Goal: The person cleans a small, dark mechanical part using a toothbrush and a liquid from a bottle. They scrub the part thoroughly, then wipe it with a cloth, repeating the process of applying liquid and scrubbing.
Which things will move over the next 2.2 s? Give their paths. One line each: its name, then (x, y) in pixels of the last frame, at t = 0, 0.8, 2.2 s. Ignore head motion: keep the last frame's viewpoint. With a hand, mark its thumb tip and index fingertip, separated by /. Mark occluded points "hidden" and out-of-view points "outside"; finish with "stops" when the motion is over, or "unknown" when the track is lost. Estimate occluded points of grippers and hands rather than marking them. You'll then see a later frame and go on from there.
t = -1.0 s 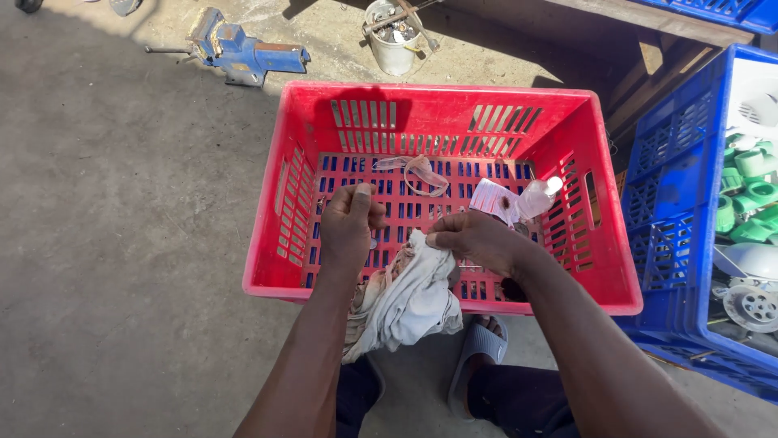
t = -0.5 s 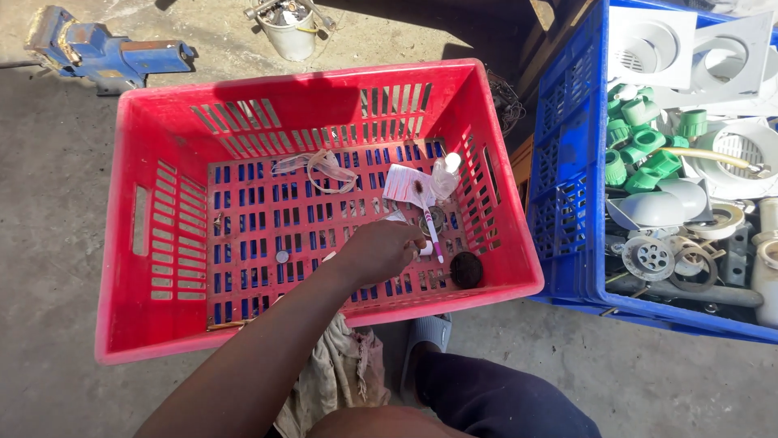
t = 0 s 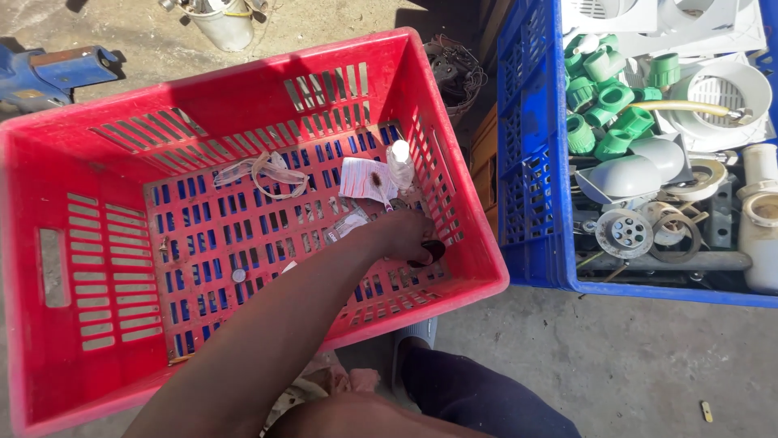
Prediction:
dirty white cloth: hidden (302, 381) (264, 373)
small dark round mechanical part: (427, 253) hidden (211, 296)
left hand: (433, 258)/(426, 244) (195, 276)/(228, 232) (115, 296)/(207, 279)

